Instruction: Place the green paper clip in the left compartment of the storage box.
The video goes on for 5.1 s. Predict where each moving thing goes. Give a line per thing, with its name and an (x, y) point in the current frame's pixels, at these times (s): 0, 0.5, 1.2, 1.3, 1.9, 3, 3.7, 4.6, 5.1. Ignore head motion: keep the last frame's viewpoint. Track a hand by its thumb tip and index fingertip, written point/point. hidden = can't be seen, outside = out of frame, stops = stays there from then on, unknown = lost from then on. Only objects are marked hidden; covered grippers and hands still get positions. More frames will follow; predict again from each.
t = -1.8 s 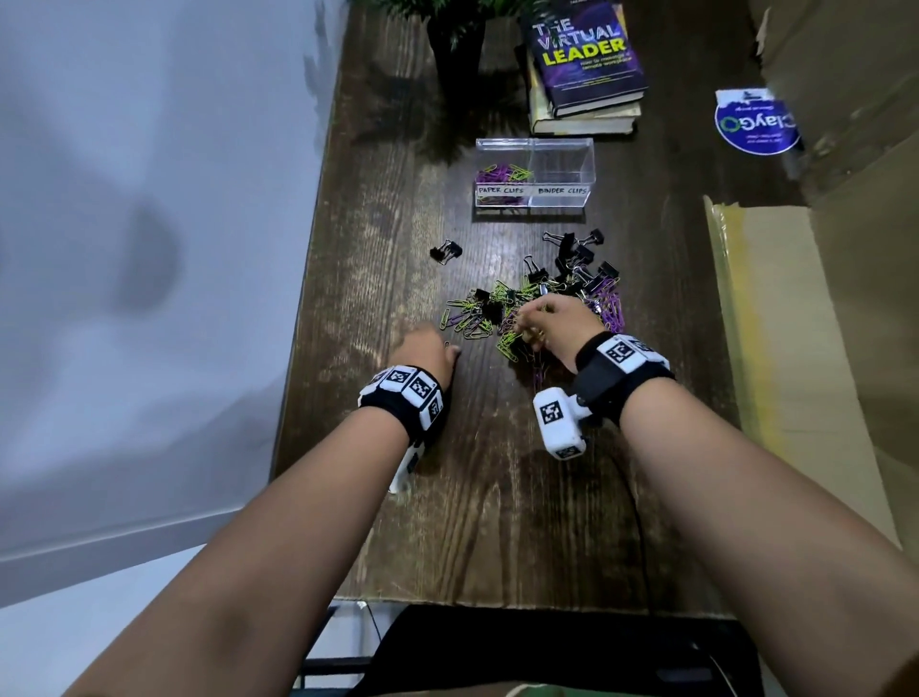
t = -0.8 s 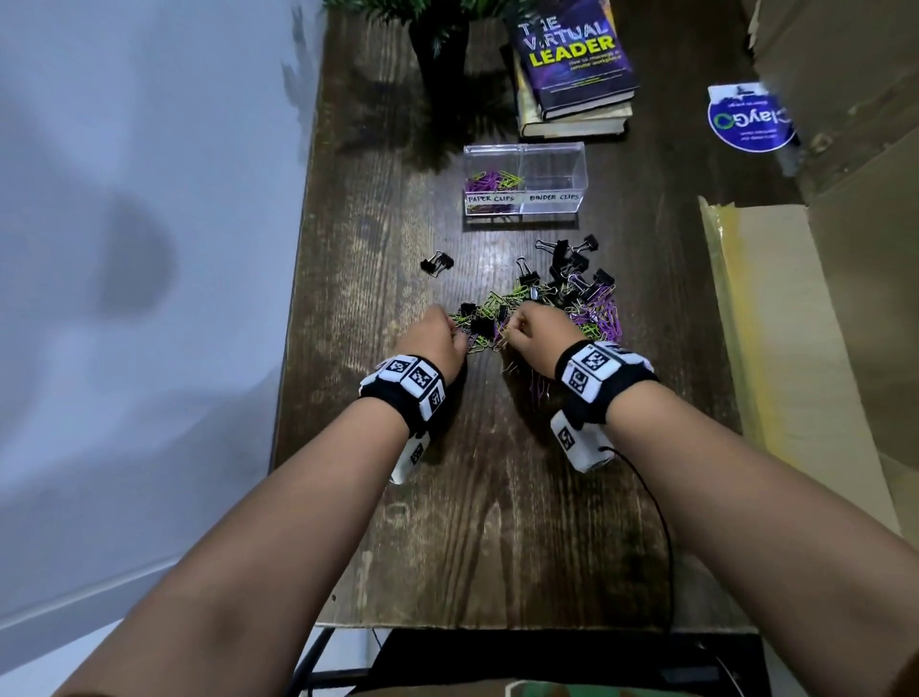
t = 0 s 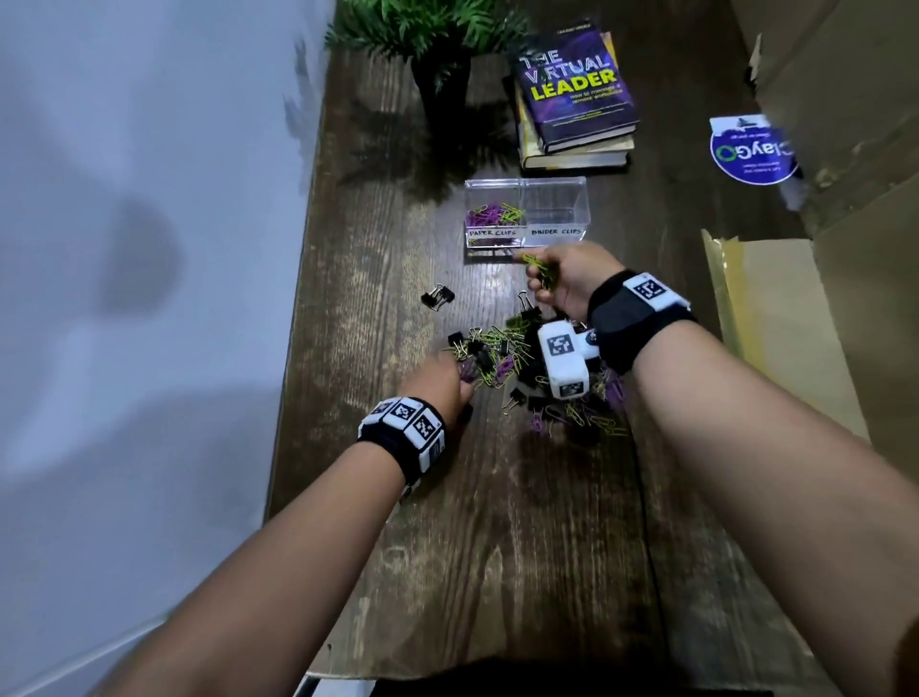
bunch of purple paper clips: (468, 369) (472, 328) (479, 262) (486, 262) hidden hidden hidden hidden hidden
left hand: (465, 381)/(450, 368) (445, 329)/(441, 326) (460, 256)/(469, 258) (470, 254)/(475, 260) (489, 185)/(480, 187) (467, 357)/(455, 342) (486, 363)/(463, 321) (451, 352)/(458, 330) (463, 372)/(440, 372)
right hand: (541, 260)/(515, 260) (488, 188)/(485, 189) (488, 292)/(467, 269) (490, 298)/(479, 278) (550, 334)/(534, 314) (511, 333)/(521, 331) (524, 341)/(511, 326) (504, 364)/(510, 356) (524, 327)/(508, 332)

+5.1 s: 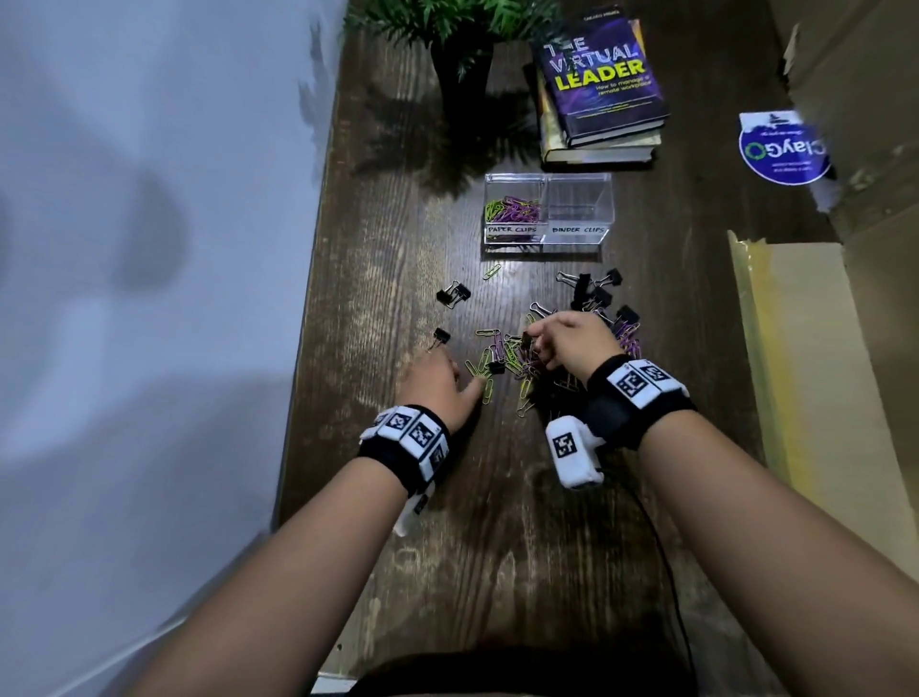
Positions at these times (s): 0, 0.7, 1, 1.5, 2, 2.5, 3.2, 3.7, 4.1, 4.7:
bunch of green paper clips: hidden hidden hidden hidden hidden (544, 309) hidden hidden (548, 291) (495, 206)
left hand: (480, 373)/(456, 372) (478, 381)/(474, 378) (438, 354)/(452, 346) (432, 355)/(442, 371) (477, 365)/(438, 358) (480, 362)/(473, 366) (467, 361)/(444, 366) (482, 368)/(466, 373) (482, 371)/(469, 371) (476, 211)/(469, 216)
right hand: (544, 329)/(527, 334) (508, 366)/(520, 351) (529, 350)/(538, 349) (507, 310)/(523, 325) (499, 328)/(512, 336) (546, 311)/(522, 309) (526, 379)/(537, 363) (539, 337)/(544, 353) (545, 276)/(531, 280) (509, 189)/(497, 186)

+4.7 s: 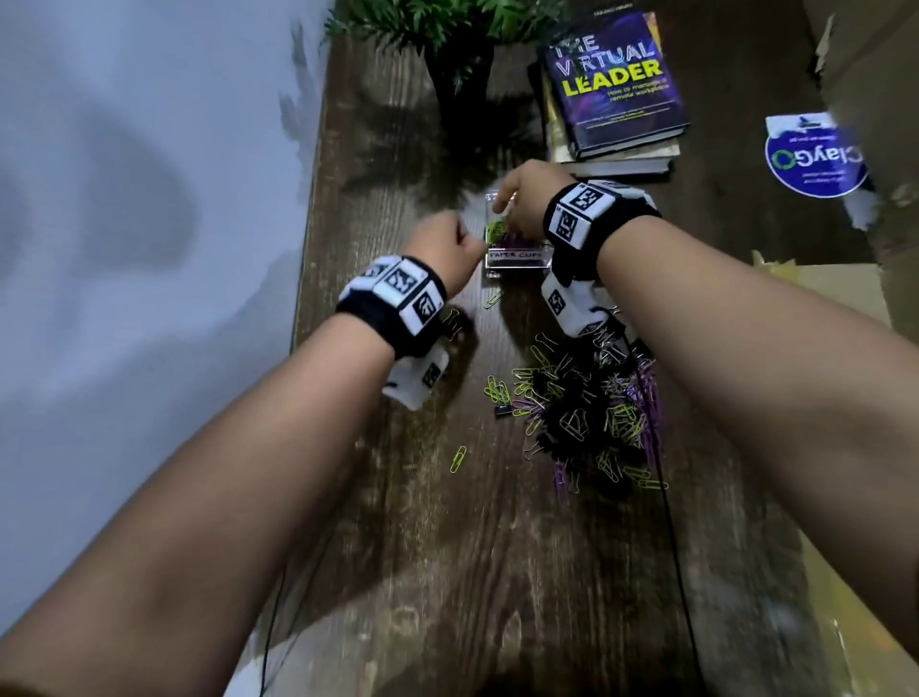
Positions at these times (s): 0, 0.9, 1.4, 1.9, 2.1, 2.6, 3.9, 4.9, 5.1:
left hand: (475, 240)/(468, 248) (480, 267)/(482, 266) (496, 299)/(483, 298) (481, 376)/(493, 374) (499, 393)/(499, 378) (473, 403)/(485, 369) (480, 391)/(472, 390) (501, 387)/(482, 386) (512, 390)/(498, 391)
right hand: (512, 213)/(498, 208) (565, 352)/(549, 357) (536, 348)/(546, 349) (555, 327)/(538, 345) (529, 378)/(527, 368) (521, 373)/(528, 373) (575, 336)/(548, 327) (564, 317)/(544, 332) (546, 333)/(541, 345)

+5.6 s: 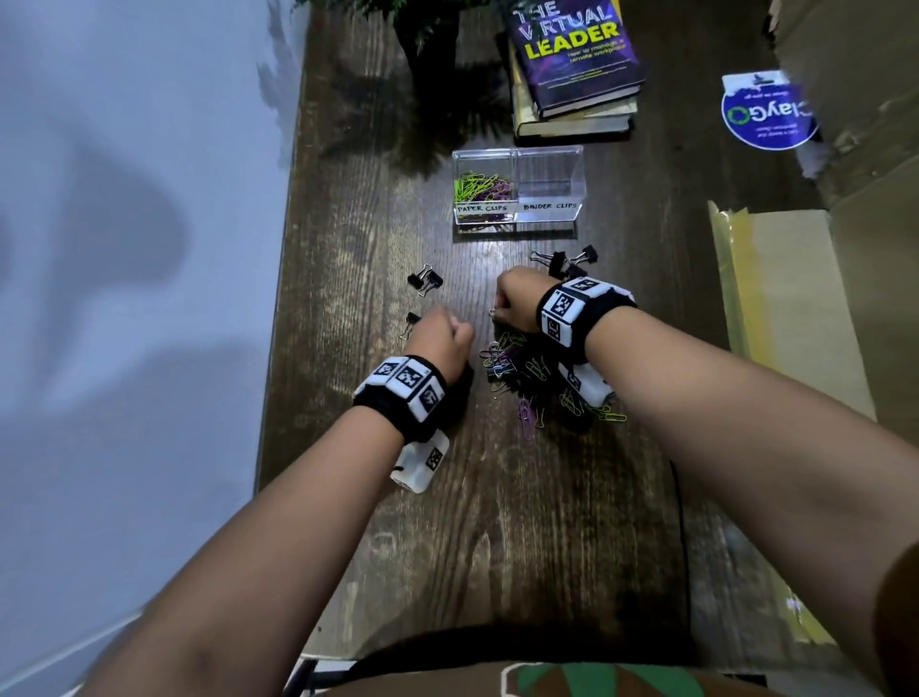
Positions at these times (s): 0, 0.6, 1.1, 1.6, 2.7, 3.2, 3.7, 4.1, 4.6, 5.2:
bunch of green and purple paper clips: (529, 302) (533, 314) (505, 314) (477, 315) hidden hidden hidden hidden (526, 190) hidden
left hand: (460, 323)/(458, 333) (418, 378)/(424, 385) (442, 397)/(424, 400) (435, 397)/(420, 395) (488, 340)/(481, 329) (496, 340)/(505, 327) (498, 326)/(487, 323) (469, 251)/(466, 253) (481, 167)/(481, 168) (433, 222)/(438, 208)
right hand: (493, 311)/(507, 310) (518, 299)/(513, 316) (502, 352)/(513, 342) (481, 318)/(491, 334) (518, 309)/(516, 301) (520, 287)/(529, 298) (540, 295)/(552, 306) (536, 308)/(539, 313) (517, 200)/(524, 211) (472, 168)/(465, 169)

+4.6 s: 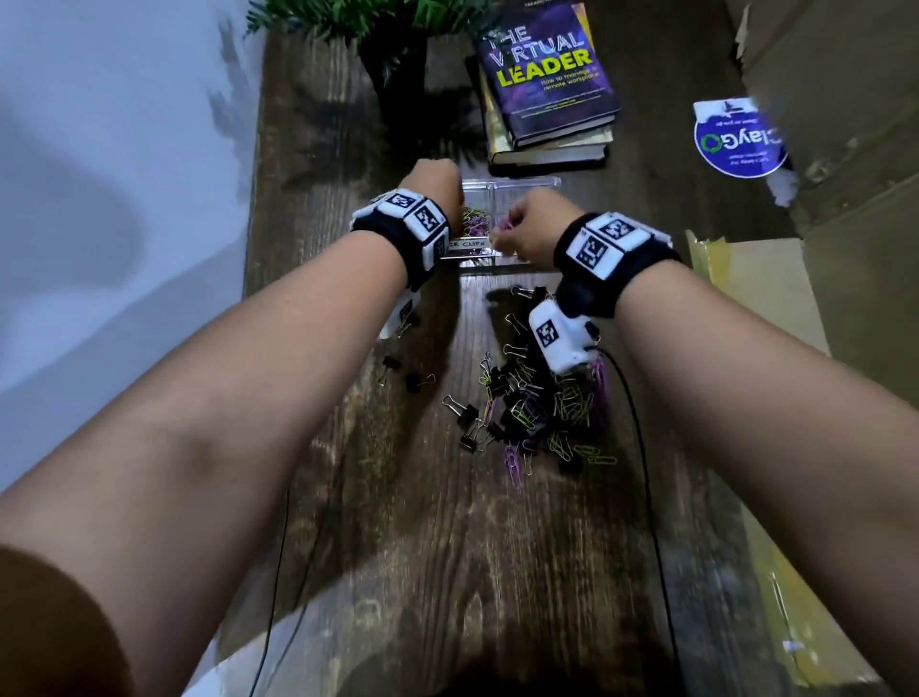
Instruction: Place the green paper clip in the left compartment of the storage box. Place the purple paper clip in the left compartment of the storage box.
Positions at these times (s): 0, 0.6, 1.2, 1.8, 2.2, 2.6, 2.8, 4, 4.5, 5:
black binder clip: hidden hidden hidden (454, 344) (421, 341) stops
left hand: (456, 203)/(456, 201) (407, 263)/(412, 247) (504, 389)/(501, 366) (426, 338)/(430, 322) (517, 367)/(505, 344) (486, 334)/(486, 327) (507, 323)/(502, 309) (529, 313)/(526, 309) (515, 324)/(511, 320) (505, 362)/(506, 352)
right hand: (496, 239)/(503, 249) (446, 204)/(439, 203) (550, 364)/(542, 349) (546, 367)/(544, 340) (554, 370)/(556, 356) (572, 357)/(577, 343) (603, 320)/(613, 313) (563, 304)/(552, 291) (550, 330)/(536, 320) (568, 327)/(555, 320)

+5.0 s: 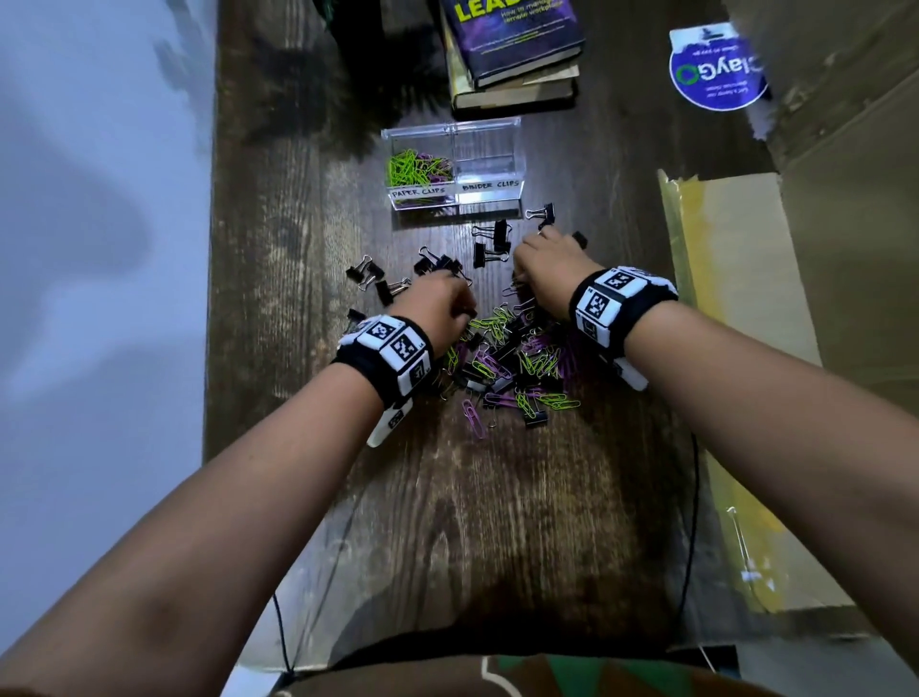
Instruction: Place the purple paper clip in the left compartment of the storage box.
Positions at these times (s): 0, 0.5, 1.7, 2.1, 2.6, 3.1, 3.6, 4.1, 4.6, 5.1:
small bunch of green paper clips: hidden (550, 261) hidden hidden (538, 310) hidden hidden hidden hidden hidden
small bunch of green and purple paper clips: hidden hidden hidden hidden hidden (407, 315) (412, 323) (398, 324) (385, 332) (411, 332)
left hand: (469, 311)/(470, 302) (485, 325)/(479, 309) (396, 315)/(409, 314) (453, 339)/(456, 324) (451, 326)/(440, 322) (394, 311)/(400, 304) (402, 311)/(412, 318) (387, 321)/(404, 308) (384, 315)/(410, 313) (404, 317)/(434, 315)
right hand: (533, 274)/(521, 268) (553, 238)/(535, 250) (495, 322)/(507, 311) (508, 297)/(515, 313) (519, 286)/(510, 305) (458, 353)/(472, 348) (472, 344)/(477, 341) (472, 357)/(488, 355) (482, 327)/(499, 329) (496, 339)/(494, 358)

